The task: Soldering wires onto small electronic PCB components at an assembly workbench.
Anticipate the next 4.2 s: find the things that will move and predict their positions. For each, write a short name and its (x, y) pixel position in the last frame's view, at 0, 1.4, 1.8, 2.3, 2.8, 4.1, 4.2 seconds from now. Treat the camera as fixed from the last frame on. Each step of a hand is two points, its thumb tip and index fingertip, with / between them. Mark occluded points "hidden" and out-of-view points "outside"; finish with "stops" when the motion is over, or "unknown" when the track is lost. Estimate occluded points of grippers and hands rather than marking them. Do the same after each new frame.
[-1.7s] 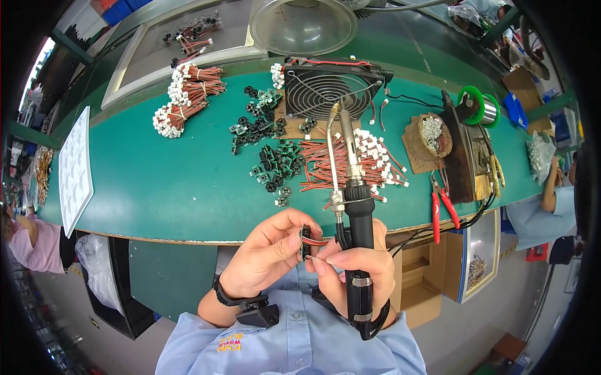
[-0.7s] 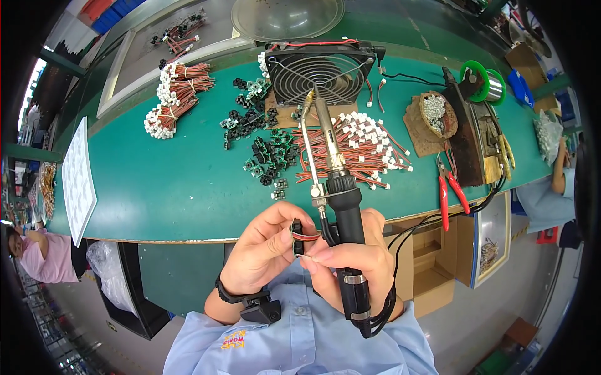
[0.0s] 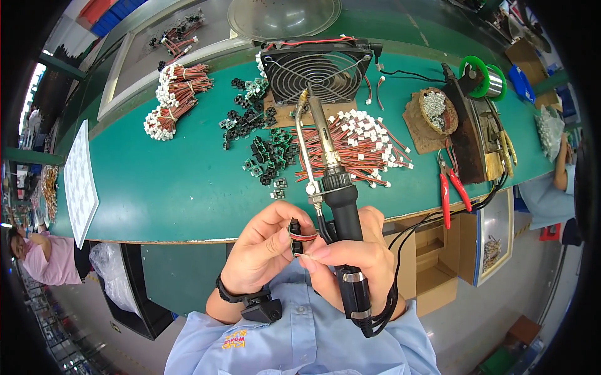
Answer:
black soldering iron with solder feed tube: (339, 190) (336, 188) (331, 188) (327, 185) (324, 188) (406, 219) (373, 247)
small green circuit board with attached lead: (296, 236) (297, 233) (297, 233) (295, 233) (296, 236) (257, 205) (254, 200)
red-black lead with white plug: (306, 255) (306, 252) (305, 251) (304, 249) (304, 252) (294, 197) (291, 191)
left hand: (281, 231)/(300, 223) (282, 230)/(300, 218) (281, 229)/(299, 218) (283, 230)/(296, 214) (284, 234)/(297, 218) (260, 203)/(256, 200) (257, 199)/(253, 197)
right hand: (307, 258)/(316, 248) (308, 252)/(315, 245) (308, 249)/(319, 246) (307, 250)/(315, 243) (309, 248)/(320, 242) (376, 280)/(418, 231) (356, 298)/(392, 258)

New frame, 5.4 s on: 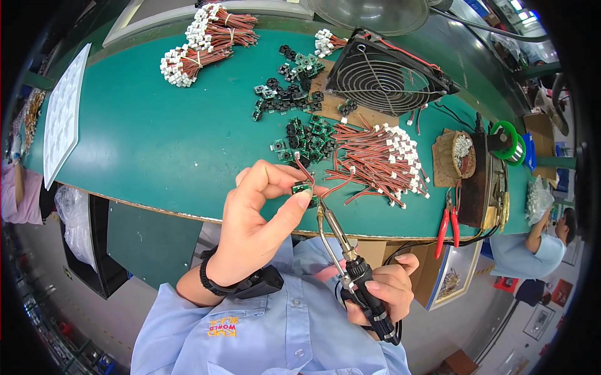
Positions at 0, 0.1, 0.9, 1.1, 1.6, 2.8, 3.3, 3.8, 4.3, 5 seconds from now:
black soldering iron with solder feed tube: (358, 270) (358, 270) (356, 275) (357, 276) (447, 217) (385, 192) (411, 204) (416, 202) (418, 207) (405, 201)
small green circuit board with attached lead: (305, 194) (305, 195) (304, 194) (306, 193) (302, 209) (147, 142) stops
red-black lead with white plug: (336, 187) (337, 187) (340, 189) (339, 186) (348, 211) (172, 137) stops
left hand: (304, 196)/(295, 191) (301, 197)/(293, 192) (304, 199)/(294, 194) (301, 195)/(293, 191) (292, 208)/(291, 202) (177, 186)/(170, 164) (344, 205)/(346, 188) (363, 178)/(376, 162) (363, 181)/(371, 166) (330, 231)/(339, 217)
right hand: (340, 300)/(363, 285) (339, 299)/(362, 284) (337, 304)/(362, 290) (342, 305)/(367, 290) (432, 222)/(454, 213) (361, 207)/(371, 200) (383, 213)/(396, 215) (384, 214)/(402, 216) (391, 216)/(408, 221) (376, 215)/(396, 216)

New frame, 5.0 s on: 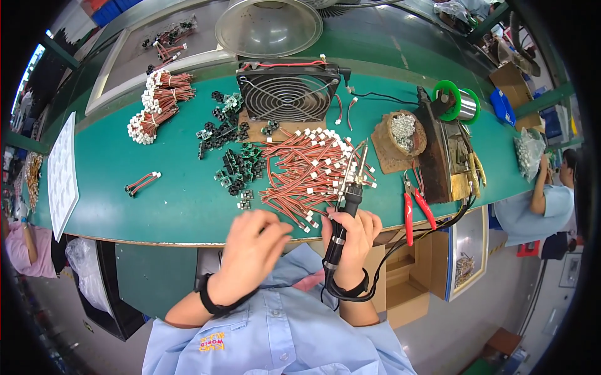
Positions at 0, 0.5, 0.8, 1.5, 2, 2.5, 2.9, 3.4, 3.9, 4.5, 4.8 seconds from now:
black soldering iron with solder feed tube: (351, 197) (409, 212) (390, 221) (316, 226) (348, 200) (320, 204) (298, 207) (283, 214) (306, 205) (307, 192) (302, 198)
small green circuit board: (245, 200) (245, 200) (245, 200) (245, 200) (239, 202) (254, 247) (233, 252) hidden hidden (241, 248) (243, 253)
red-black lead with white plug: hidden (348, 215) (315, 238) (286, 254) (311, 234) (283, 252) (268, 254) (263, 249) (272, 250) (271, 249) (263, 258)
left hand: (282, 239)/(285, 225) (299, 230)/(298, 212) (293, 244)/(290, 228) (274, 257)/(271, 249) (241, 209)/(236, 198) (248, 244)/(256, 232) (239, 261)/(238, 242) (250, 270)/(253, 257) (255, 272)/(259, 257) (238, 247)/(253, 234) (232, 248)/(256, 237)
right hand: (329, 218)/(341, 213) (367, 227)/(388, 229) (339, 243)/(369, 244) (296, 264)/(300, 249) (314, 240)/(339, 229) (283, 261)/(312, 240) (267, 256)/(282, 245) (275, 264)/(264, 249) (273, 254)/(297, 241) (270, 254)/(305, 230) (264, 262)/(297, 240)

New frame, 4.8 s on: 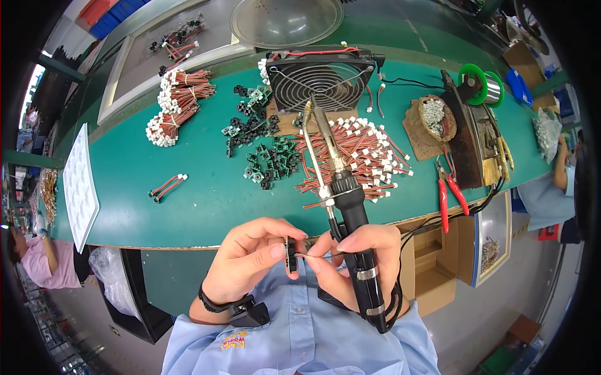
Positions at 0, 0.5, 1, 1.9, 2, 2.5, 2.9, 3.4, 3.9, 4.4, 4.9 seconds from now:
black soldering iron with solder feed tube: (347, 191) (333, 198) (331, 198) (320, 204) (320, 205) (341, 190) (364, 245) (342, 266) (340, 265) (341, 268) (420, 220)
small green circuit board: (290, 254) (288, 256) (290, 256) (290, 260) (292, 261) (294, 257) (267, 218) (264, 211) (266, 213) (262, 213) (208, 211)
red-black lead with white plug: (310, 257) (303, 259) (303, 259) (300, 265) (301, 266) (312, 251) (295, 201) (292, 193) (292, 194) (289, 195) (226, 180)
left hand: (276, 250)/(299, 235) (273, 250)/(297, 235) (276, 251)/(296, 235) (275, 259)/(290, 243) (274, 262)/(291, 244) (289, 256)/(284, 240) (270, 220)/(260, 214) (270, 215)/(260, 209) (273, 217)/(261, 210) (272, 217)/(259, 210) (205, 217)/(193, 213)
right hand: (310, 260)/(347, 236) (301, 265)/(331, 246) (303, 264)/(327, 245) (302, 265)/(323, 246) (301, 266)/(325, 251) (318, 255)/(333, 229) (344, 289)/(372, 248) (336, 295)/(344, 274) (334, 294)/(343, 273) (333, 296)/(343, 276) (394, 248)/(419, 224)

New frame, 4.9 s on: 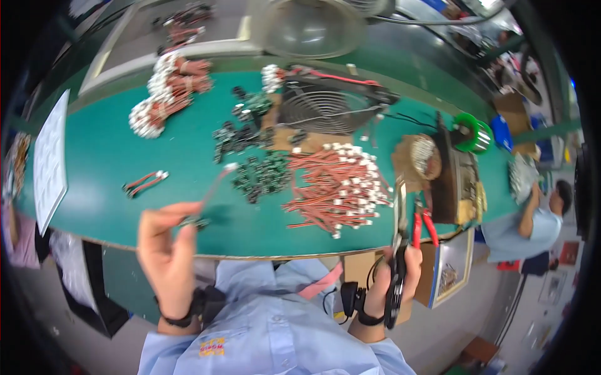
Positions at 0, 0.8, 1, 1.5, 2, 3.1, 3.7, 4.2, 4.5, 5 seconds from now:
black soldering iron with solder feed tube: (399, 251) (342, 244) (361, 249) (414, 248) (414, 227) (324, 284) (363, 267) (391, 219) (342, 199) (383, 206)
small green circuit board: (193, 223) (300, 237) (296, 237) (283, 253) (272, 234) hidden (272, 234) (249, 238) (232, 241) (265, 246)
red-black lead with white plug: (213, 190) (318, 227) (318, 223) (328, 241) (296, 212) hidden (299, 210) (277, 210) (256, 210) (281, 226)
left hand: (186, 227)/(174, 222) (297, 240)/(289, 231) (291, 238)/(285, 230) (273, 244)/(270, 238) (268, 234)/(257, 227) unknown
right hand: (372, 274)/(398, 254) (301, 276)/(311, 283) (306, 281)/(322, 284) (387, 287)/(435, 258) (395, 248)/(422, 229) (315, 314)/(328, 296) (342, 298)/(362, 274) (358, 230)/(373, 220) (324, 221)/(331, 213) (343, 222)/(362, 224)

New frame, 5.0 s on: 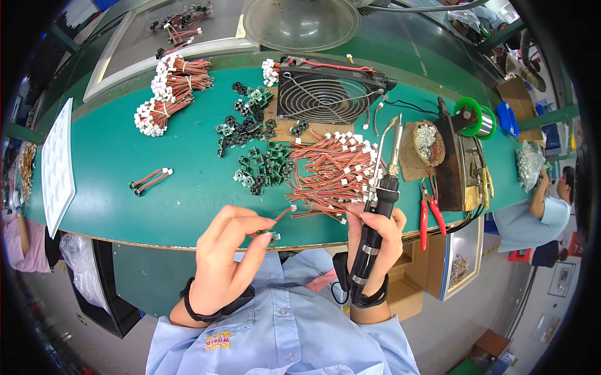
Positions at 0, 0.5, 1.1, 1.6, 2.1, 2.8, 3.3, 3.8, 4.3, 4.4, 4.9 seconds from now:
black soldering iron with solder feed tube: (386, 192) (347, 223) (335, 223) (357, 217) (371, 204) (327, 207) (317, 208) stops
small green circuit board: (268, 235) (283, 254) (292, 253) (288, 250) (283, 247) (276, 253) (278, 255) (279, 258) stops
red-black lead with white plug: (283, 215) (294, 272) (299, 229) (313, 246) (311, 230) (298, 250) (292, 252) (291, 255) stops
red-black lead with white plug: (336, 208) (311, 233) (319, 246) (326, 257) (318, 254) (294, 271) (288, 274) (291, 276) stops
left hand: (261, 234)/(264, 224) (297, 236)/(297, 243) (286, 262)/(295, 255) (291, 264)/(301, 259) (277, 251)/(278, 234) (268, 248)/(280, 228) (263, 245)/(285, 233) (265, 248)/(285, 234) stops
right hand: (346, 211)/(365, 211) (326, 249)/(322, 247) (322, 272)/(318, 254) (317, 258)/(348, 255) (327, 261)/(364, 240) (298, 273)/(330, 256) (291, 278)/(313, 259) (292, 276)/(319, 263) stops

